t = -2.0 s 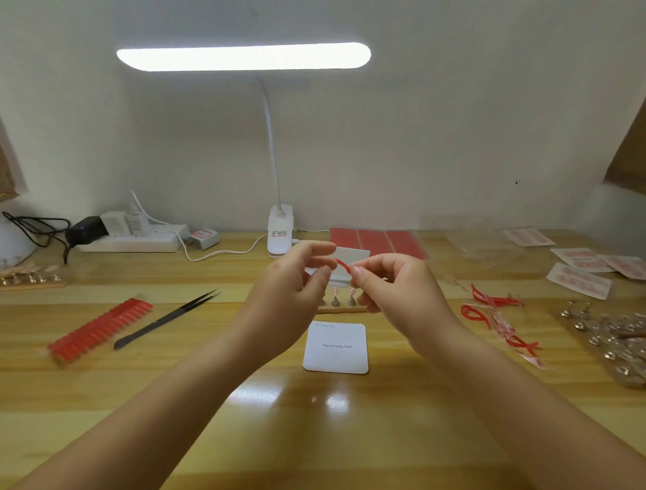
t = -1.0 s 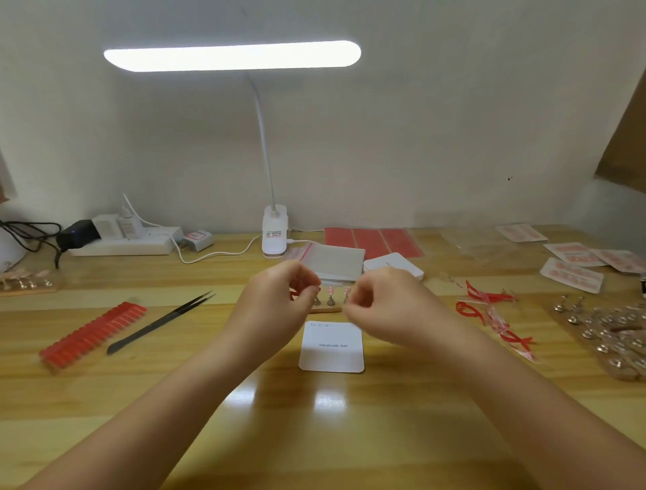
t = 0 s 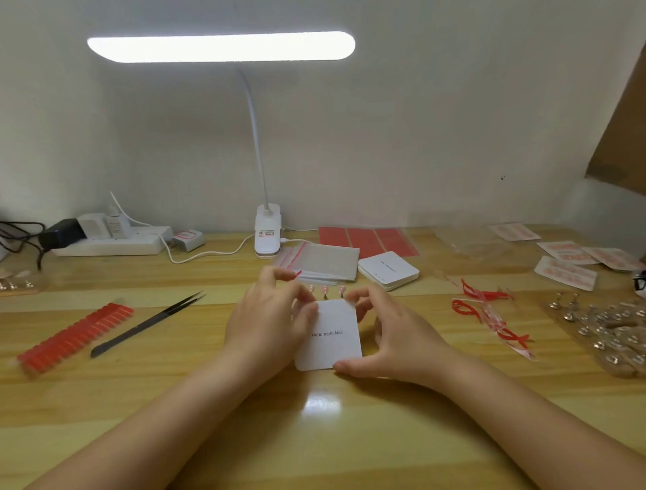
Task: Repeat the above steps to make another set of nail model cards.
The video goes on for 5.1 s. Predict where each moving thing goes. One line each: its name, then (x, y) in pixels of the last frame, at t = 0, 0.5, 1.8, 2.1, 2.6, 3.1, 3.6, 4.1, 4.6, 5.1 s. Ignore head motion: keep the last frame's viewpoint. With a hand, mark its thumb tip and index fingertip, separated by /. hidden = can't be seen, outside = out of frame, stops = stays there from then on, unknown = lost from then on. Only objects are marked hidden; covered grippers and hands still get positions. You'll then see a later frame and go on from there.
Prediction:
white Handmade Nail card: (328, 334) (325, 286) (323, 278) (316, 276) (320, 275) (323, 280) (321, 290) (317, 300) (326, 278) (325, 273)
red adhesive tape strip: (298, 275) (279, 235) (312, 237) (313, 242) (326, 249) (326, 254) (329, 263) (332, 277) (330, 251) (328, 246)
left hand: (313, 300)/(311, 300) (292, 240)/(282, 208) (306, 241)/(266, 230) (314, 242)/(270, 231) (316, 244)/(274, 239) (314, 248)/(274, 247) (326, 257)/(284, 256) (329, 274)/(290, 258) (310, 250)/(294, 236) (307, 238)/(282, 227)
right hand: (333, 369)/(342, 299) (354, 276)/(346, 280) (358, 254)/(346, 256) (345, 261)/(336, 251) (343, 263)/(336, 251) (332, 271)/(330, 256) (329, 269)/(329, 269) (332, 273)/(328, 277) (355, 244)/(353, 253) (355, 238)/(351, 245)

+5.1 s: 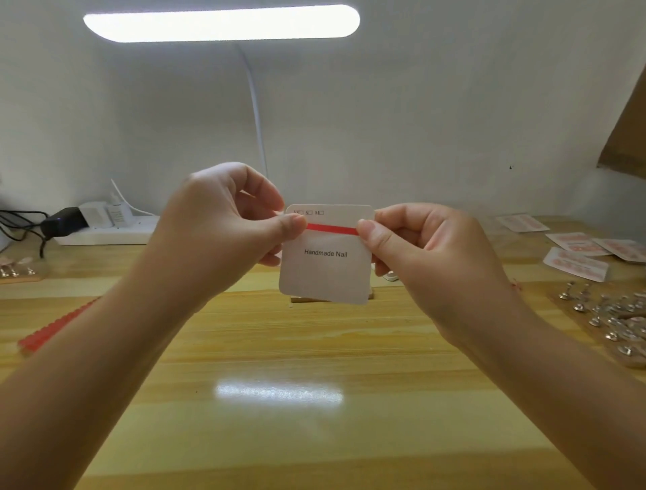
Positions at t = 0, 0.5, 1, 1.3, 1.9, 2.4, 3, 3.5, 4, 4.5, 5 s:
white Handmade Nail card: (326, 254) (327, 253) (337, 243) (335, 243) (343, 288) (335, 300) (324, 312) (322, 313) (322, 315) stops
red adhesive tape strip: (330, 228) (327, 229) (336, 218) (337, 220) (341, 269) (337, 283) (320, 295) (314, 297) (312, 299) (312, 300) (309, 303)
left hand: (308, 220)/(282, 209) (308, 220)/(280, 206) (303, 211)/(307, 241) (314, 200)/(318, 234) (323, 255)/(321, 277) (324, 271)/(331, 280) (311, 279)/(292, 240) (332, 297)/(328, 271) (330, 297)/(328, 276) (325, 288)/(330, 269) (331, 295)/(328, 276)
right hand: (358, 220)/(354, 228) (353, 223)/(344, 230) (373, 214)/(361, 220) (371, 219)/(361, 228) (358, 266)/(344, 268) (352, 286)/(343, 280) (346, 302)/(341, 298) (337, 305)/(328, 297) stops

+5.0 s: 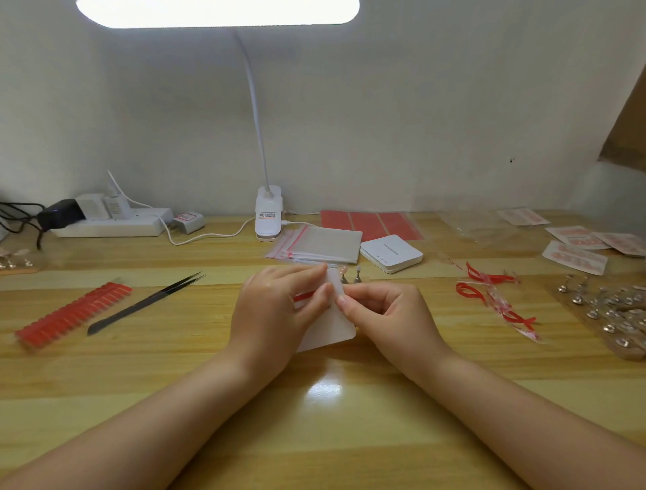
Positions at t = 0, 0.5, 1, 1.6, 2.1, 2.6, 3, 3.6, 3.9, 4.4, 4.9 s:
left hand: (329, 287)/(327, 267) (329, 283)/(321, 280) (329, 283)/(325, 286) (329, 283)/(319, 285) (336, 285)/(334, 275) (339, 290)/(334, 284) (334, 281)/(328, 267) (333, 284)/(329, 265) (332, 287)/(330, 269) (314, 278)/(329, 272) (333, 288)/(326, 273)

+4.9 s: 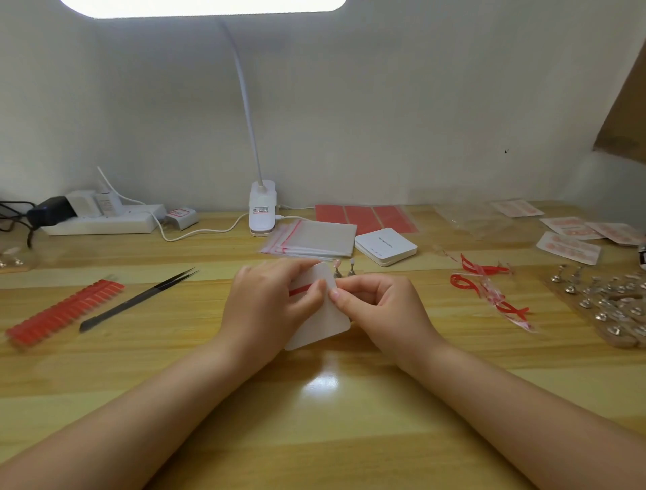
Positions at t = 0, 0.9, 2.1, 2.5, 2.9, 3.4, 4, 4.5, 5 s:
white Handmade Nail card: (314, 306) (317, 311) (317, 312) (317, 308) (320, 303) (322, 301) (319, 288) (317, 291) (320, 264)
red adhesive tape strip: (301, 289) (314, 291) (308, 285) (318, 284) (322, 280) (328, 275) (316, 271) (332, 284) (331, 269)
left hand: (326, 282)/(319, 267) (307, 265)/(308, 274) (318, 281)/(313, 282) (320, 277)/(312, 272) (327, 279)/(325, 273) (325, 280)/(322, 275) (303, 243)/(309, 241) (321, 242)/(335, 234) (323, 234)/(319, 254)
right hand: (332, 293)/(321, 288) (335, 289)/(327, 286) (332, 289)/(322, 284) (335, 289)/(325, 284) (339, 284)/(333, 279) (341, 283)/(334, 276) (342, 270)/(336, 280) (327, 268)/(319, 272) (324, 250)/(312, 252)

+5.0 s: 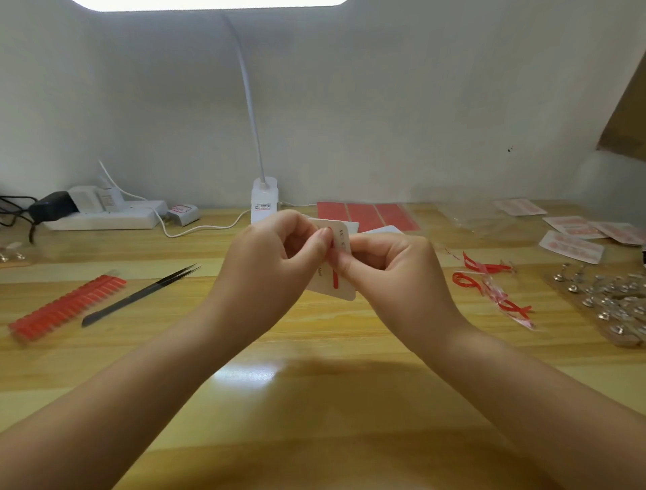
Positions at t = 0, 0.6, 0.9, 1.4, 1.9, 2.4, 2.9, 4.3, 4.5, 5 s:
white Handmade Nail card: (323, 261) (322, 264) (319, 264) (314, 257) (310, 260) (314, 250) (313, 251) (330, 291) (329, 314) (327, 320)
red adhesive tape strip: (334, 266) (332, 270) (331, 271) (327, 262) (321, 266) (323, 255) (323, 257) (318, 216) (374, 246) (472, 256)
left hand: (326, 230)/(322, 250) (323, 230)/(315, 251) (318, 229)/(311, 249) (324, 221)/(324, 219) (313, 220)/(314, 222) (311, 216)/(316, 185) (307, 223)/(315, 209) (312, 205)/(308, 183) (363, 228)/(369, 223) (474, 241)/(470, 222)
right hand: (328, 247)/(315, 248) (326, 250)/(310, 252) (324, 251)/(310, 246) (322, 245)/(311, 232) (318, 248)/(306, 234) (326, 237)/(309, 226) (327, 237)/(312, 227) (345, 275)/(336, 282) (347, 297)/(327, 298) unknown

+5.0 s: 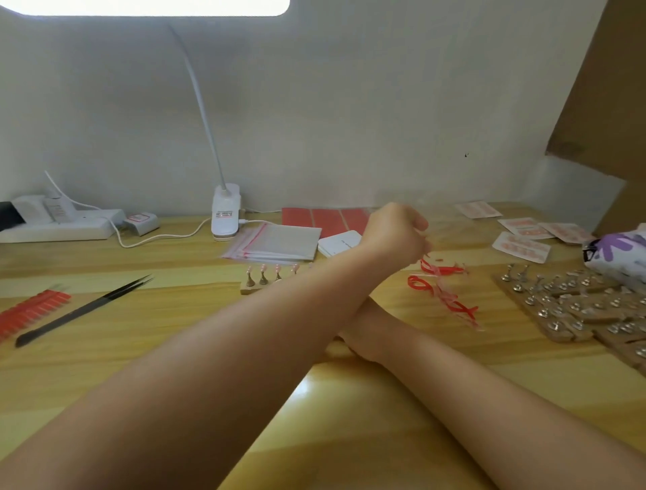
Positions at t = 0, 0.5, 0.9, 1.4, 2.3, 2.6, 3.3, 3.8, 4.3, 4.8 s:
white Handmade Nail card: (278, 328) (275, 335) (288, 349) (302, 357) stops
red adhesive tape strip: (424, 260) (407, 268) stops
wooden nail stand with metal pegs: (268, 285) (268, 285) (268, 285) (276, 287) (292, 296) (293, 299) (293, 300) (292, 302) (292, 302) (298, 299)
small pink nail tip: hidden hidden (307, 266) (308, 267) (324, 276) (319, 275) (308, 274) (288, 284) (296, 274) (288, 274)
left hand: (425, 245)/(423, 226) (358, 208)/(365, 213) (248, 264)/(245, 245) (252, 274)/(259, 266) (265, 288)/(273, 277) (267, 289)/(275, 280) (270, 289)/(274, 264) (292, 283)/(290, 275) (261, 256)/(274, 265) (275, 266)/(274, 262)

